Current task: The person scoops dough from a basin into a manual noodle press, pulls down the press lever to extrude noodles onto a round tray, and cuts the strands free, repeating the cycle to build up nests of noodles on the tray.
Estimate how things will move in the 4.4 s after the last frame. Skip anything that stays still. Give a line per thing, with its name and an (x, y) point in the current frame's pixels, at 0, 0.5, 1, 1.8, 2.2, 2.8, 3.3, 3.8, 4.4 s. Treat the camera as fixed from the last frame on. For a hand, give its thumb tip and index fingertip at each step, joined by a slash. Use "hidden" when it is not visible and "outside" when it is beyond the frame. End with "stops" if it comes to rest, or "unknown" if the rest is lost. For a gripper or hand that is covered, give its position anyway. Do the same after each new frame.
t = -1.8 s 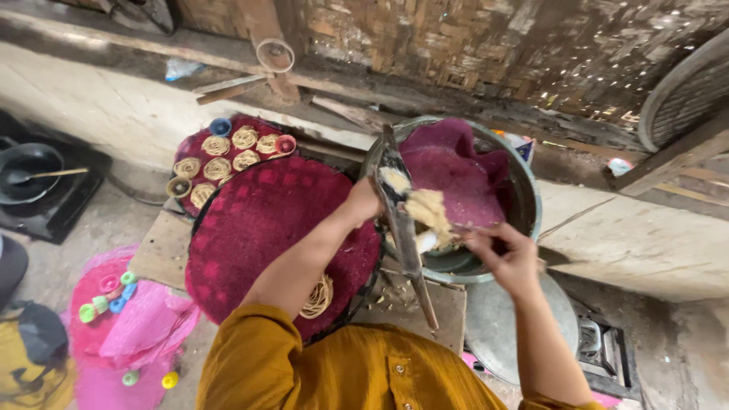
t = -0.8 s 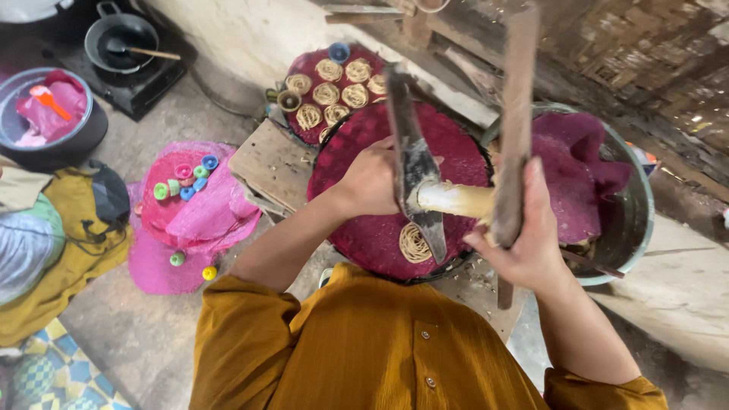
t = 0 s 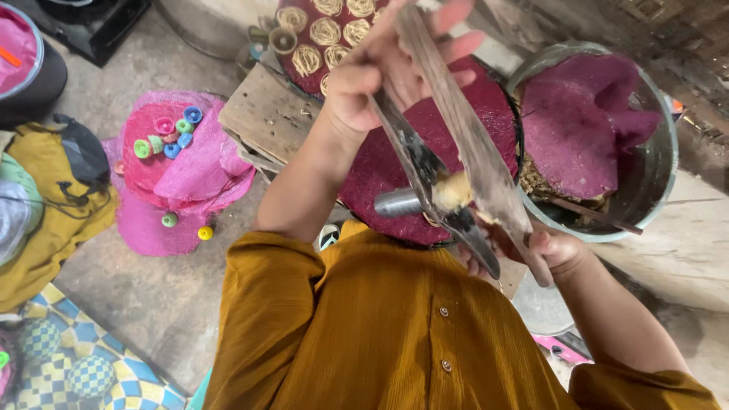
black noodle press handle with barrel: (433, 188) (414, 178) (404, 176) (396, 162) (397, 136) (354, 110) (331, 118) (345, 129) (396, 120)
wooden press handle with white plunger: (478, 159) (442, 163) (455, 182) (441, 174) (442, 143) (402, 112) (376, 118) (396, 147) (437, 129)
left hand: (374, 84)/outside (310, 43)/(369, 9) (297, 45)/(364, 6) (334, 46)/(391, 34) outside (240, 2)/outside outside (271, 23)/outside outside
right hand: (543, 242)/(464, 217) (497, 216)/(468, 225) (507, 250)/(486, 227) (480, 237)/(474, 209) (497, 202)/(475, 209) (456, 167)/(453, 173) (440, 171)/(434, 147) (442, 193)/(441, 167) (477, 164)/(467, 172)

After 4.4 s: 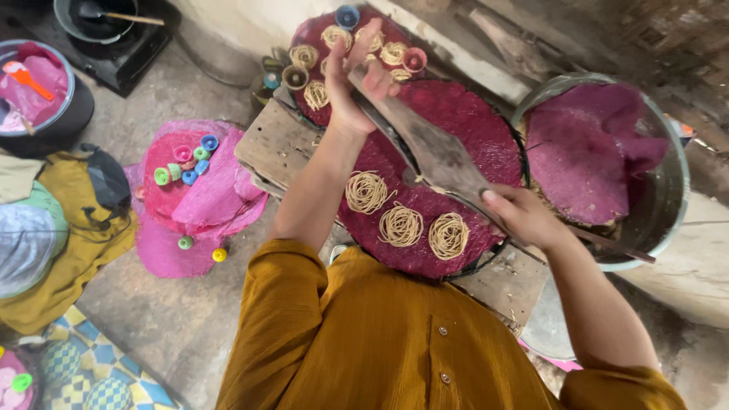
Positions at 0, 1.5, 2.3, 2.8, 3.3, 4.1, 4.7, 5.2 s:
black noodle press handle with barrel: (404, 154) hidden hidden (468, 177) (559, 220) (550, 152) (509, 168) (516, 147)
wooden press handle with white plunger: (444, 162) (461, 178) (476, 155) (477, 132) (654, 209) (621, 185) (569, 189) (579, 176)
long wooden spatula: (609, 244) (609, 244) (609, 244) (609, 244) (609, 244) (609, 244) (561, 262) (554, 251)
left hand: (334, 39)/(375, 17) (397, 77)/(443, 96) (423, 163)/(424, 161) (468, 160)/(470, 132) (554, 221)/(555, 207) (571, 200)/(597, 170) (529, 209)/(552, 167) (539, 189)/(555, 147)
right hand: (484, 195)/(475, 200) (501, 227)/(499, 215) (503, 209)/(501, 198) (514, 193)/(496, 196) (615, 214)/(665, 174) (570, 228)/(580, 207) (541, 255)/(535, 250) (523, 230)/(521, 232)

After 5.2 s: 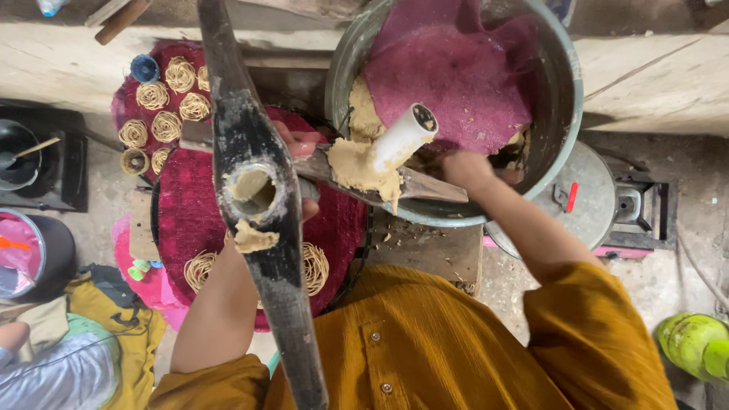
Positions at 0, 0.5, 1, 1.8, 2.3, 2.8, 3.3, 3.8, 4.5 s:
black noodle press handle with barrel: (253, 191) (251, 180) (244, 187) (260, 211) (317, 214) (318, 212) (331, 199) (416, 162) (412, 127)
wooden press handle with white plunger: (359, 169) (350, 161) (352, 171) (351, 195) (372, 217) (374, 218) (376, 231) (438, 194) (447, 157)
long wooden spatula: (490, 174) (505, 168) (482, 169) (500, 170) (530, 152) (499, 165) (555, 149) (612, 90) (619, 90)
scoop of yellow dough: hidden hidden hidden hidden hidden hidden (448, 153) (442, 144) (428, 97)
left hand: (323, 208)/(304, 160) (321, 201)/(298, 152) (317, 203)/(294, 154) (324, 227)/(312, 179) (337, 236)/(342, 185) (346, 244)/(345, 185) (359, 228)/(358, 181) (426, 168)/(432, 132) (418, 136)/(421, 116)
right hand: (446, 170)/(449, 170) (469, 160)/(469, 152) (443, 173)/(439, 163) (475, 180)/(457, 176) (504, 165)/(504, 166) (471, 180)/(463, 178) (534, 158)/(522, 144) (553, 125)/(540, 111) (599, 116)/(616, 115)

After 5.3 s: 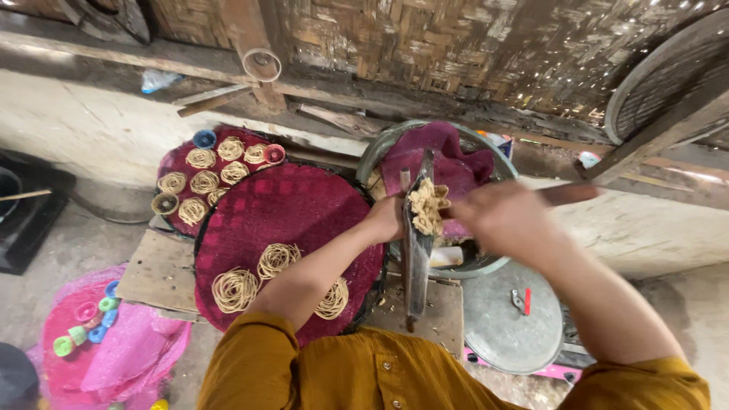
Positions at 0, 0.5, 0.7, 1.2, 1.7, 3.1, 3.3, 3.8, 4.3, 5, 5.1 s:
black noodle press handle with barrel: (417, 224) (417, 222) (416, 224) (417, 223) (420, 222) (411, 219) (406, 211) (407, 211) (424, 220) (420, 206) (405, 190)
wooden press handle with white plunger: (439, 257) (437, 252) (435, 261) (440, 251) (442, 245) (428, 255) (424, 246) (426, 247) (437, 256) (426, 247) (425, 245)
long wooden spatula: (513, 203) (536, 189) (503, 197) (535, 190) (548, 178) (550, 182) (554, 194) (550, 186) (506, 201) (479, 230) (510, 246)
scoop of yellow dough: (427, 206) (426, 212) (424, 214) (425, 200) (429, 199) (419, 207) (411, 195) (413, 195) (426, 201) (421, 183) (407, 171)
left hand: (417, 219)/(414, 211) (417, 221)/(414, 212) (419, 220)/(418, 209) (416, 224)/(415, 217) (418, 215)/(416, 206) (418, 215)/(415, 206) (415, 208)/(409, 198) (415, 209)/(416, 200) (422, 219)/(419, 208) (419, 197)/(418, 191) (415, 183)/(418, 177)
right hand: (475, 210)/(472, 209) (492, 207)/(494, 200) (465, 212)/(465, 210) (488, 205)/(491, 204) (513, 177)/(523, 176) (494, 194)/(493, 190) (520, 199)/(525, 193) (500, 198)/(498, 194) (467, 211)/(465, 209) (478, 231)/(486, 228) (488, 233)/(497, 230)

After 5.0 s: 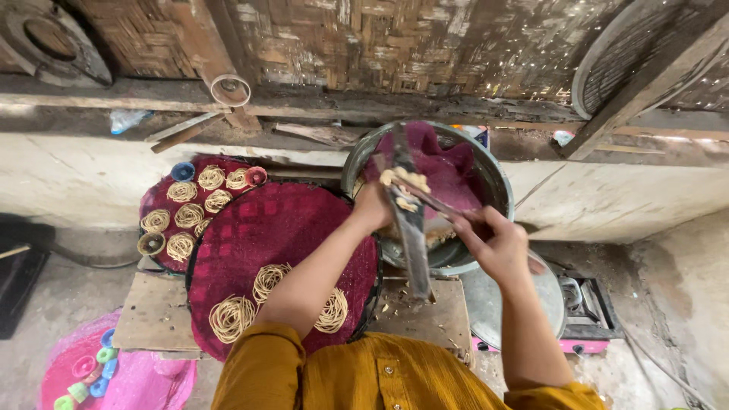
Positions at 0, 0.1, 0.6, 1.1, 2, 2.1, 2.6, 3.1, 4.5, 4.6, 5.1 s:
black noodle press handle with barrel: (408, 205) (390, 192) (407, 198) (387, 190) (325, 164) (334, 165) (374, 200) (218, 214) (288, 264) (292, 253) (330, 241)
wooden press handle with white plunger: (419, 244) (418, 243) (407, 252) (415, 264) (399, 217) (403, 204) (407, 167) (275, 162) (374, 213) (366, 212) (354, 221)
long wooden spatula: (467, 220) (500, 231) (480, 233) (482, 235) (468, 243) (458, 240) (444, 233) (420, 240) (441, 228) stops
scoop of yellow dough: (404, 182) (389, 173) (410, 187) (388, 179) (327, 156) (334, 160) (376, 202) (218, 214) (294, 268) hidden hidden
left hand: (405, 197)/(403, 190) (399, 183)/(402, 177) (408, 194)/(401, 190) (393, 190)/(389, 182) (355, 179)/(361, 158) (351, 169)/(361, 151) (337, 170)/(368, 152) (239, 189)/(225, 164) (307, 283)/(298, 241) (311, 268)/(305, 237) (341, 257)/(337, 226)
right hand: (467, 221)/(474, 217) (477, 222)/(485, 218) (466, 226)/(472, 222) (471, 239)/(474, 233) (464, 245)/(470, 235) (465, 244)/(471, 235) (432, 236)/(436, 231) (399, 232)/(410, 227) (384, 270)/(375, 204) (369, 273)/(378, 188) (377, 297)/(376, 220)

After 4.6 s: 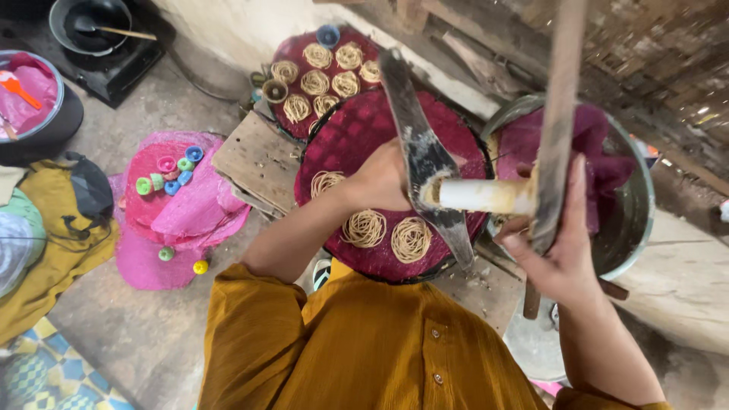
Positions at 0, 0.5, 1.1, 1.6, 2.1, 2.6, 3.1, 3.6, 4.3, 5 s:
black noodle press handle with barrel: (427, 177) (462, 185) (508, 237) (465, 203) (475, 207) (464, 211) (459, 192) (484, 168) (427, 158) (414, 132)
wooden press handle with white plunger: (550, 182) (513, 181) (606, 223) (503, 197) (520, 218) (507, 229) (510, 233) (531, 211) (459, 150) (467, 154)
left hand: (436, 201)/(450, 169) (462, 206)/(479, 175) (516, 165)/(595, 64) (419, 54)/(454, 76) (419, 54)/(450, 85) (415, 70)/(442, 104) (499, 187)/(503, 194) (467, 180)/(456, 191) (353, 12)/outside outside
right hand: (511, 242)/(580, 164) (485, 264)/(541, 194) (614, 327)/(515, 272) (531, 263)/(493, 259) (545, 293)/(523, 266) (529, 308)/(516, 270) (523, 309)/(518, 267) (531, 289)/(530, 251) (490, 204)/(470, 205) (492, 218)/(491, 200)

